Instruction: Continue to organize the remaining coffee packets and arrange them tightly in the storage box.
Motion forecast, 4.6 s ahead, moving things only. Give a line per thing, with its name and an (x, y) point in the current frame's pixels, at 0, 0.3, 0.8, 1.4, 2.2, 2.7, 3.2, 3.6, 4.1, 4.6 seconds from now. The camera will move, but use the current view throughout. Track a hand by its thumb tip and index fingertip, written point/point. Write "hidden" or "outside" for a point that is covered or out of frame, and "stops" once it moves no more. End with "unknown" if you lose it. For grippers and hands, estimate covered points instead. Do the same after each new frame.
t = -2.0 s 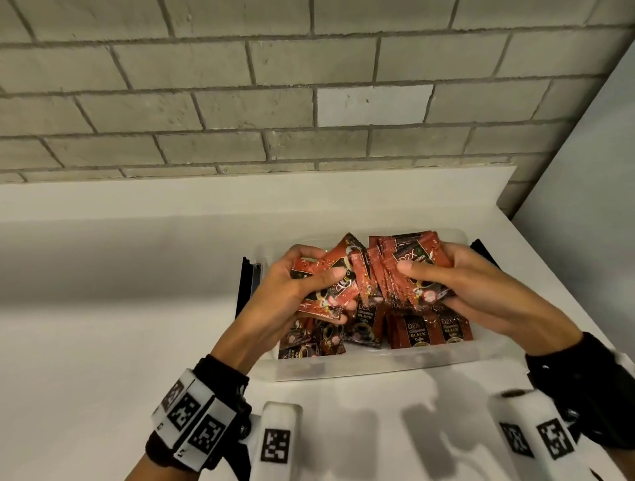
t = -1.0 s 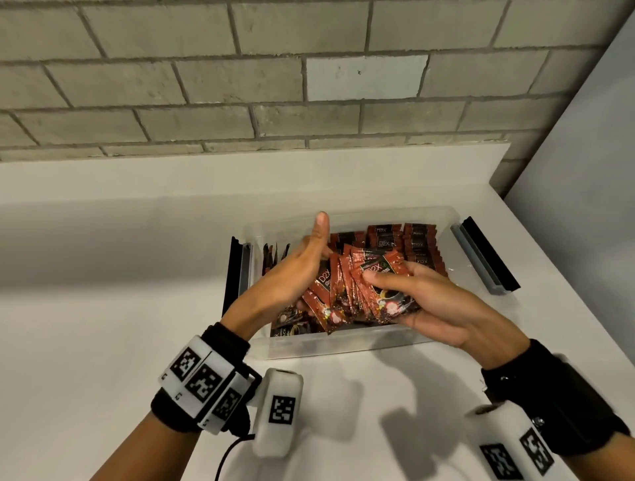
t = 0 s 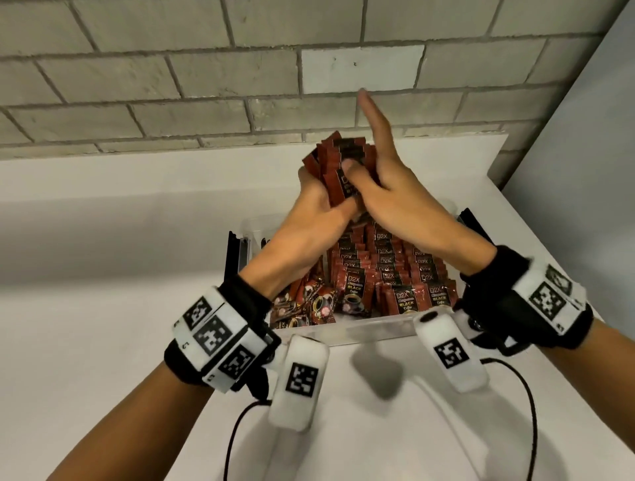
stack of red coffee packets: (339, 167) (352, 165) (358, 230) (350, 287) (355, 293) stops
left hand: (365, 199)/(350, 164) (368, 218)/(370, 180) (365, 264)/(371, 250) (347, 319)/(358, 306) (328, 318)/(328, 314) (323, 309)/(328, 290) (325, 310)/(314, 306) (325, 300)/(321, 288) (316, 313)/(321, 308) (319, 310)/(321, 308)
right hand: (342, 159)/(360, 96) (323, 165)/(337, 149) (367, 255)/(348, 220) (359, 305)/(344, 253) (385, 282)/(351, 270) (378, 270)/(373, 263) (383, 262)/(370, 262) (382, 253)/(369, 255) (391, 284)/(384, 285) (385, 269)/(371, 280)

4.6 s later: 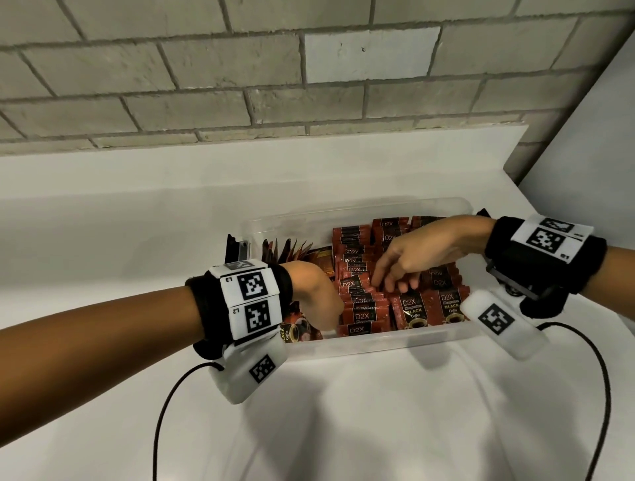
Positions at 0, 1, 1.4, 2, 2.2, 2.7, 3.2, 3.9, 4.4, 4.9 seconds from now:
left hand: (323, 318)/(325, 314) (334, 278)/(345, 278) (331, 272)/(351, 266) (329, 265)/(339, 267) (314, 276)/(328, 277) (302, 289)/(332, 283) (310, 296)/(326, 283) (309, 302)/(330, 300) (330, 284)/(340, 287) (378, 313)/(385, 292)
right hand: (394, 275)/(378, 286) (385, 254)/(379, 248) (388, 248)/(372, 247) (388, 249)/(372, 246) (384, 248)/(365, 236) (390, 257)/(363, 251) (392, 275)/(374, 277) (378, 305)/(365, 288) (368, 319)/(366, 315) (469, 297)/(466, 301)

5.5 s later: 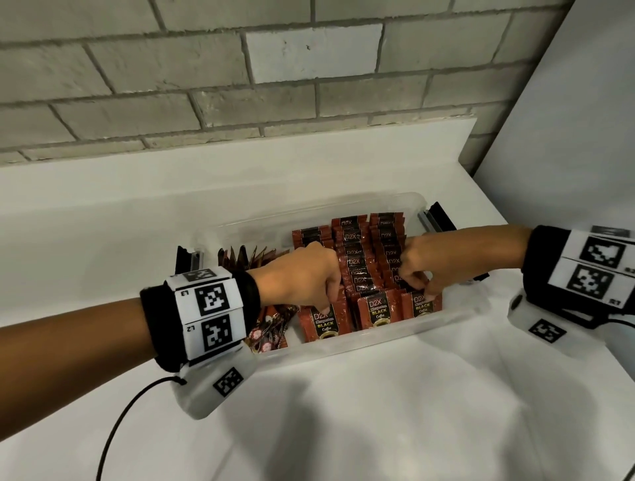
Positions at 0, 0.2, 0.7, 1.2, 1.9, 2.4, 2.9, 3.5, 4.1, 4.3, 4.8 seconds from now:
loose bunch of red coffee packets: (248, 259) (248, 259) (248, 259) (248, 259) (248, 259) (248, 259) (248, 259) (248, 259) (248, 259) (238, 286) (235, 264)
single red coffee packet: (422, 303) (415, 299) (353, 299) hidden hidden hidden hidden hidden hidden hidden hidden
left hand: (332, 307)/(335, 301) (333, 308)/(334, 302) (352, 277)/(348, 278) (350, 310)/(356, 301) (321, 267)/(329, 269) (253, 276)/(278, 268) (245, 295)/(296, 289) (251, 280)/(283, 263) (174, 237)/(221, 248) (171, 243)/(219, 242) (180, 234)/(210, 222)
right hand: (423, 300)/(423, 293) (417, 294)/(417, 288) (361, 290)/(350, 274) (417, 290)/(422, 293) (410, 283)/(399, 282) (307, 266)/(300, 261) (312, 285)/(287, 289) (293, 265)/(287, 260) (222, 266)/(229, 268) (225, 270)/(234, 274) (243, 247)/(241, 257)

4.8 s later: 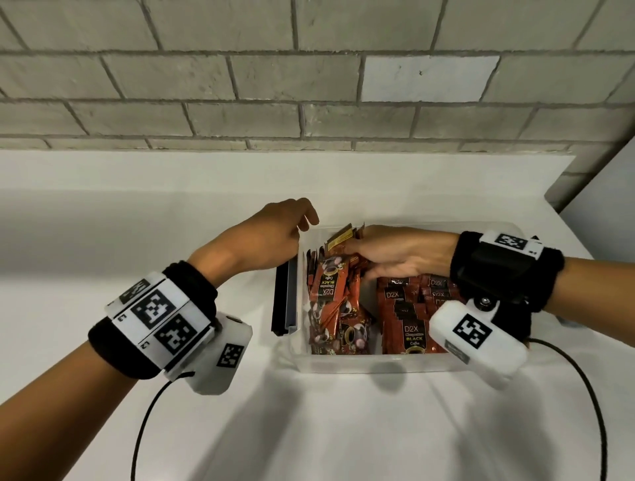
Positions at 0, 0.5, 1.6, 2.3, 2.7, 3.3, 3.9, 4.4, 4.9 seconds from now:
loose bunch of red coffee packets: (335, 266) (359, 209) (394, 211) (380, 246) (389, 253) (381, 245) (375, 250) (375, 260) (393, 266)
left hand: (291, 230)/(315, 223) (335, 189)/(295, 187) (395, 203)/(380, 173) (408, 243)/(427, 225) (405, 258)/(396, 235) (420, 250)/(416, 229) (397, 236)/(421, 228) (385, 238)/(397, 234) (395, 251)/(379, 246)
right hand: (340, 251)/(332, 261) (387, 191)/(373, 189) (399, 200)/(419, 148) (438, 230)/(426, 191) (452, 260)/(462, 227) (430, 245)/(434, 188) (419, 252)/(414, 205) (401, 280)/(433, 247) (456, 271)/(440, 236)

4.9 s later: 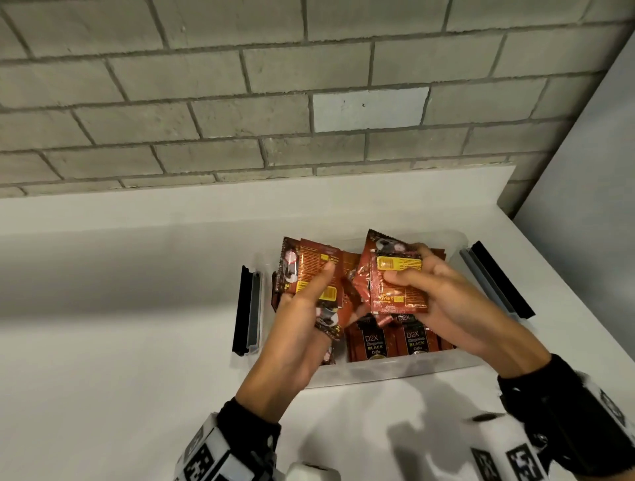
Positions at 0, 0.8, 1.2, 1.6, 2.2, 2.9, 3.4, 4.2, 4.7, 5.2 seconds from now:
loose bunch of red coffee packets: (347, 280) (337, 277) (323, 277) (333, 274) (335, 274) (340, 282) (350, 286) (323, 283) (335, 281) (347, 277)
left hand: (337, 266)/(330, 262) (336, 269)/(340, 254) (348, 286)/(341, 254) (350, 289)/(338, 254) (345, 278)/(340, 257) (330, 272)/(340, 262) (358, 293)/(355, 272) (324, 280)/(323, 262) (331, 281)/(312, 258) (361, 293)/(334, 259)
right hand: (387, 279)/(380, 248) (394, 272)/(390, 256) (399, 300)/(363, 291) (375, 271)/(374, 237) (386, 277)/(385, 268) (383, 283)/(373, 270) (381, 286)/(372, 263) (378, 322)/(360, 304) (389, 302)/(389, 279) (381, 280)/(379, 268)

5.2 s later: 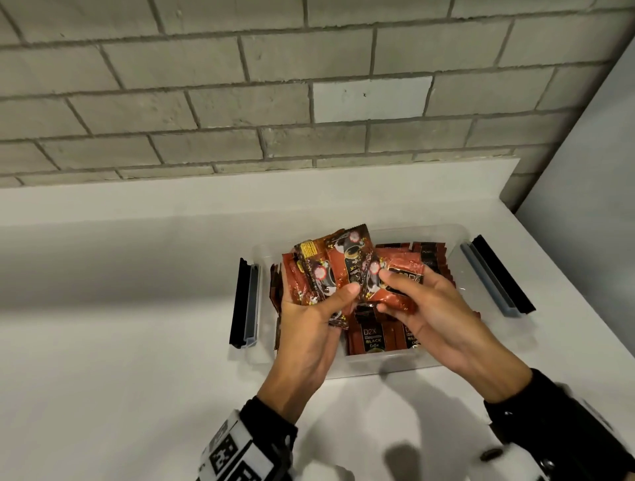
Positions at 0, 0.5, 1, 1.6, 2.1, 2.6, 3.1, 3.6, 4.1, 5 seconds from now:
loose bunch of red coffee packets: (345, 270) (354, 270) (356, 271) (360, 270) (339, 284) (354, 279) (363, 269) (370, 287) (373, 288) (344, 267)
left hand: (360, 286)/(332, 251) (351, 279)/(335, 254) (346, 283)/(328, 256) (341, 274)/(340, 259) (328, 261)/(333, 251) (339, 280)/(310, 238) (342, 272)/(330, 245) (358, 281)/(339, 254) (352, 281)/(341, 259) (344, 281)/(335, 261)
right hand: (381, 273)/(378, 261) (388, 264)/(381, 245) (395, 258)/(387, 245) (410, 262)/(395, 248) (393, 322)/(374, 296) (415, 298)/(420, 267) (413, 260)/(404, 240) (393, 287)/(383, 253) (409, 297)/(389, 286) (418, 275)/(397, 246)

